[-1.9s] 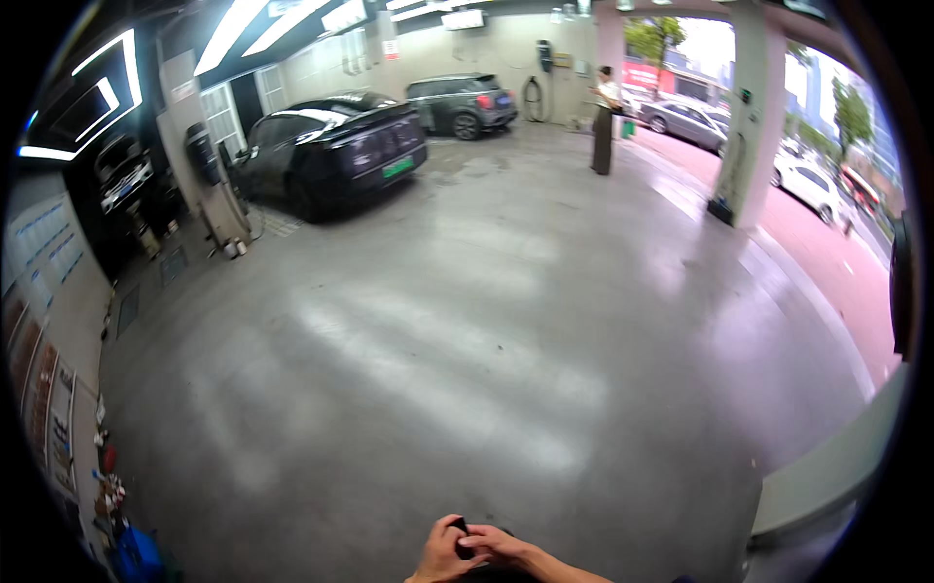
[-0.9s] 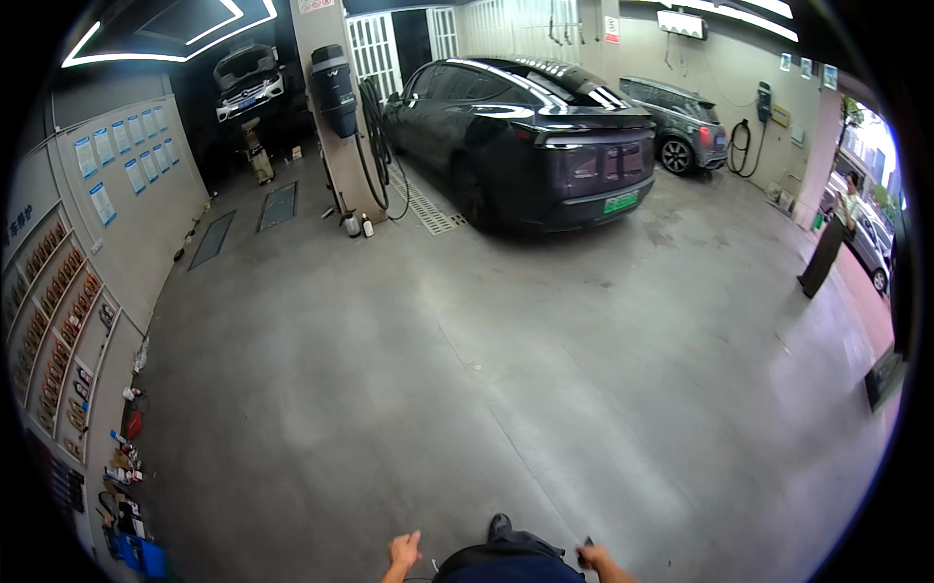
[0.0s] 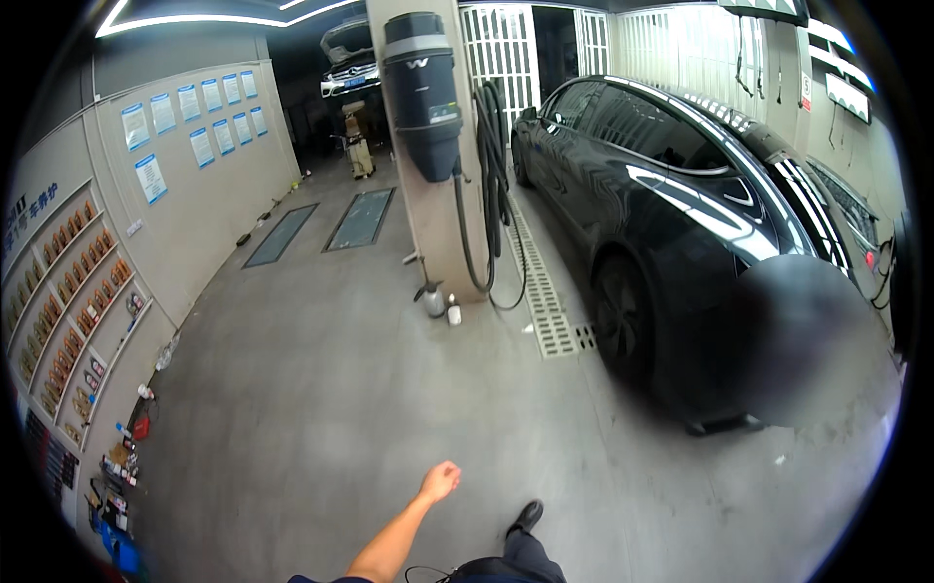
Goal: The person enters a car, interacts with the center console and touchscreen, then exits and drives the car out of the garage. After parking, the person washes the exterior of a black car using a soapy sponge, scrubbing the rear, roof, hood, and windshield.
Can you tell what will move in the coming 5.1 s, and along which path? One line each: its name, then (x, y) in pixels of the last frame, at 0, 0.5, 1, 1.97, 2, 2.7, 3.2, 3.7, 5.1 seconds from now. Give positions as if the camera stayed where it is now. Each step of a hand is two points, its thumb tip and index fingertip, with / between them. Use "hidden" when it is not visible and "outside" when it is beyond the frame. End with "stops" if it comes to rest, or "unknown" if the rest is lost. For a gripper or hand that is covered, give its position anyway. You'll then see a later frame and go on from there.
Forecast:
black key card: (625, 512) (636, 304) (576, 224) (551, 216) (550, 214) hidden hidden hidden hidden
black driver's car door: (552, 149) (552, 149) (552, 149) (552, 149) (565, 151) (542, 137) (521, 151) (517, 167) (524, 155)
left hand: (454, 475)/(454, 481) (480, 444)/(478, 452) (569, 208)/(571, 213) (563, 156)/(560, 147) (563, 154)/(560, 145) (523, 159)/(530, 149) (478, 166)/(476, 168) (491, 169)/(488, 173) (518, 152)/(512, 148)
right hand: outside (629, 313)/(635, 318) (574, 226)/(579, 229) (546, 214)/(551, 217) (546, 212)/(551, 215) (536, 142)/(543, 142) (519, 156)/(513, 155) (570, 177)/(572, 180) (619, 152)/(620, 152)

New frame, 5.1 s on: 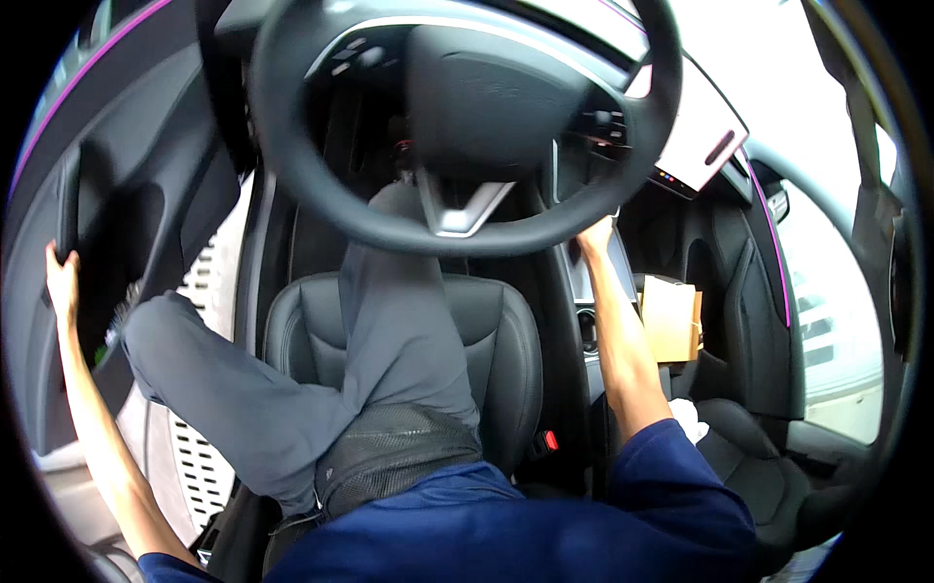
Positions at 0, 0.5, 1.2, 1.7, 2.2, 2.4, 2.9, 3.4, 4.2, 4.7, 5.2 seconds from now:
black key card: hidden (584, 254) (596, 373) (590, 375) hidden hidden hidden (592, 389) (583, 378) (595, 377) (595, 377)
black driver's car door: (102, 219) (78, 237) (126, 189) (137, 204) (114, 226) stops
left hand: (63, 256)/(48, 242) (78, 260)/(60, 252) (160, 210)/(133, 200) (171, 202)/(137, 204) (173, 233)/(142, 212) unknown
right hand: (571, 204)/(578, 196) (596, 257)/(593, 246) (609, 367)/(607, 367) (597, 374)/(599, 368) (597, 374)/(597, 377) (599, 379)/(597, 380) (596, 378)/(587, 380) (608, 392)/(598, 352) (596, 394)/(586, 352) (608, 370)/(602, 324) (613, 123)/(608, 90)

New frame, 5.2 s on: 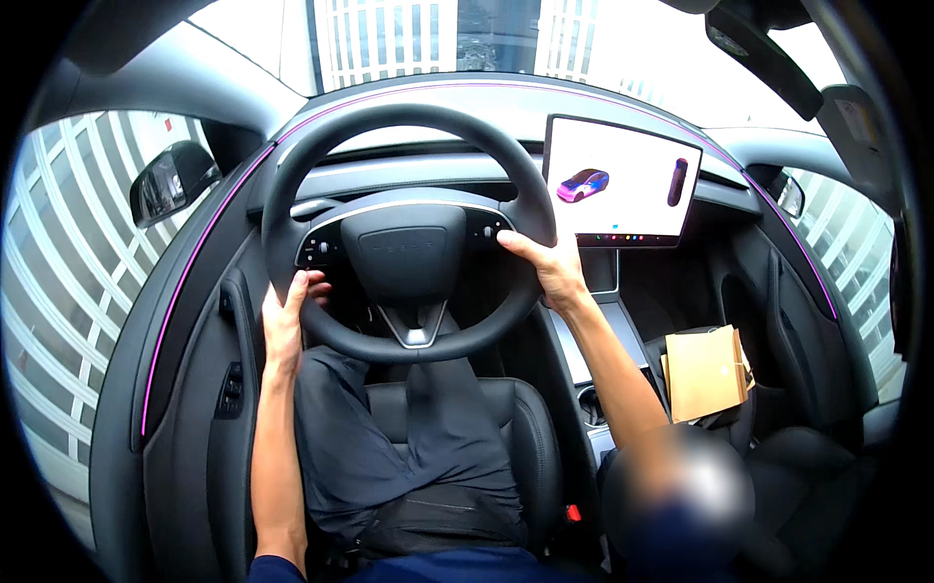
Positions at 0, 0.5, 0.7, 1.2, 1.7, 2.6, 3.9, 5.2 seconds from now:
left hand: (297, 277)/(293, 268) (298, 271)/(301, 275) (292, 274)/(298, 283) (290, 272)/(297, 280) (297, 275)/(296, 278) (285, 279)/(286, 276) (377, 374)/(350, 356) (588, 449)/(588, 437)
right hand: (500, 243)/(510, 209) (555, 229)/(557, 207) (548, 230)/(550, 213) (567, 243)/(552, 246) (557, 331)/(563, 320) (624, 451)/(611, 413) (623, 449)/(616, 425) (604, 451)/(602, 427)

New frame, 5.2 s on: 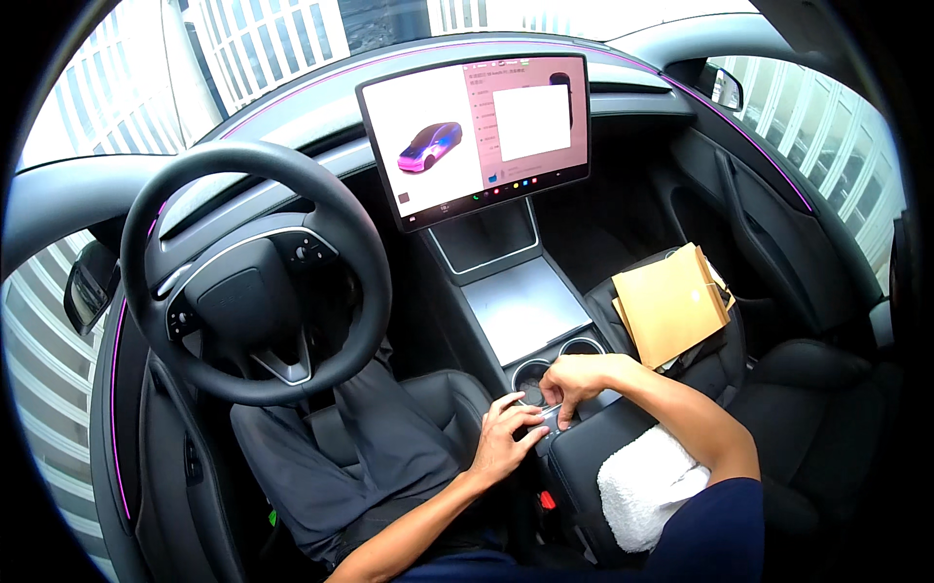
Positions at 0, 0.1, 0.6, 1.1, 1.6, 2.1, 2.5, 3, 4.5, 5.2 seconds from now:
left hand: (544, 432)/(542, 419) (544, 432)/(541, 419) (542, 424)/(537, 412) (542, 430)/(538, 412) (547, 447)/(546, 422) (551, 432)/(542, 413) (550, 449)/(546, 428) (549, 445)/(549, 428) (323, 421)/(322, 413) (285, 209)/(282, 176)
right hand: (566, 429)/(561, 402) (565, 429)/(561, 401) (562, 421)/(559, 404) (578, 421)/(583, 396) (573, 428)/(567, 405) (571, 426)/(576, 403) (570, 426)/(570, 412) (574, 422)/(574, 405) (558, 381)/(547, 335) (568, 430)/(552, 391)

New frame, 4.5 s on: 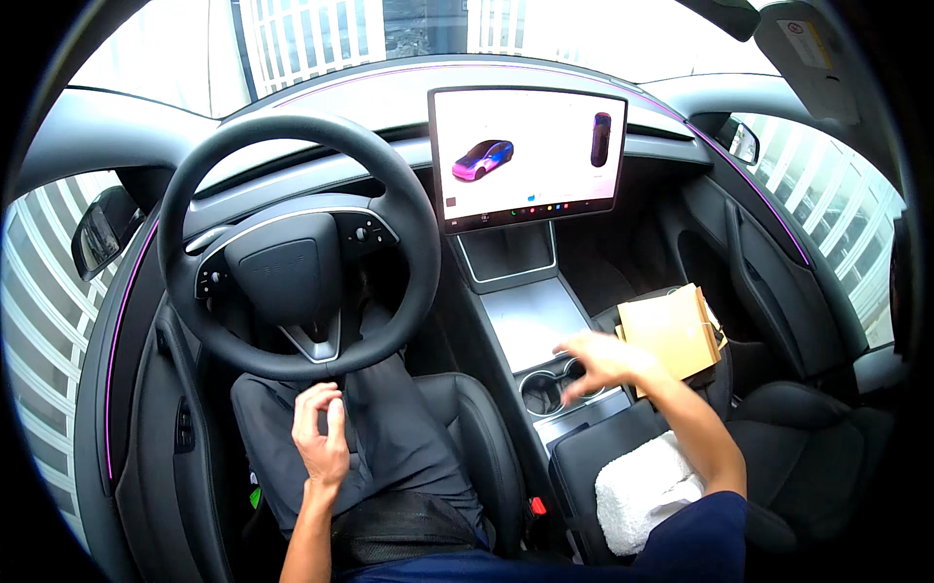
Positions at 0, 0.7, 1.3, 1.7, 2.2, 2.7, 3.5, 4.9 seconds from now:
left hand: (338, 403)/(338, 395) (355, 187)/(361, 156) (175, 263)/(169, 259) (174, 275)/(184, 283) (196, 310)/(218, 319) (204, 311)/(224, 321) stops
right hand: (563, 392)/(556, 349) (565, 440)/(553, 403) (577, 217)/(584, 202) (592, 229)/(600, 187) (561, 403)/(555, 370) (575, 431)/(580, 404) (581, 435)/(565, 408) (580, 431)/(566, 404)

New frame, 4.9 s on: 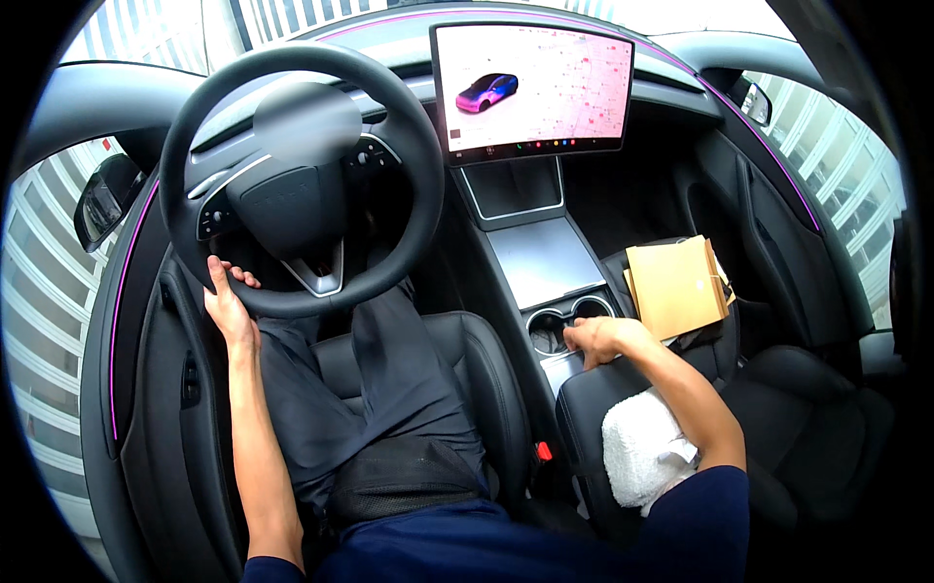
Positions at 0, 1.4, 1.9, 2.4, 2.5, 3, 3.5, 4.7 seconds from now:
black key card: (578, 359) (503, 197) (493, 193) (495, 193) (495, 195) hidden hidden hidden
right hand: (586, 375)/(572, 346) (499, 186)/(508, 184) (485, 203)/(491, 170) (491, 214)/(496, 174) (490, 213)/(496, 174) (479, 202)/(482, 200) (461, 113)/(460, 98) (378, 129)/(408, 132)

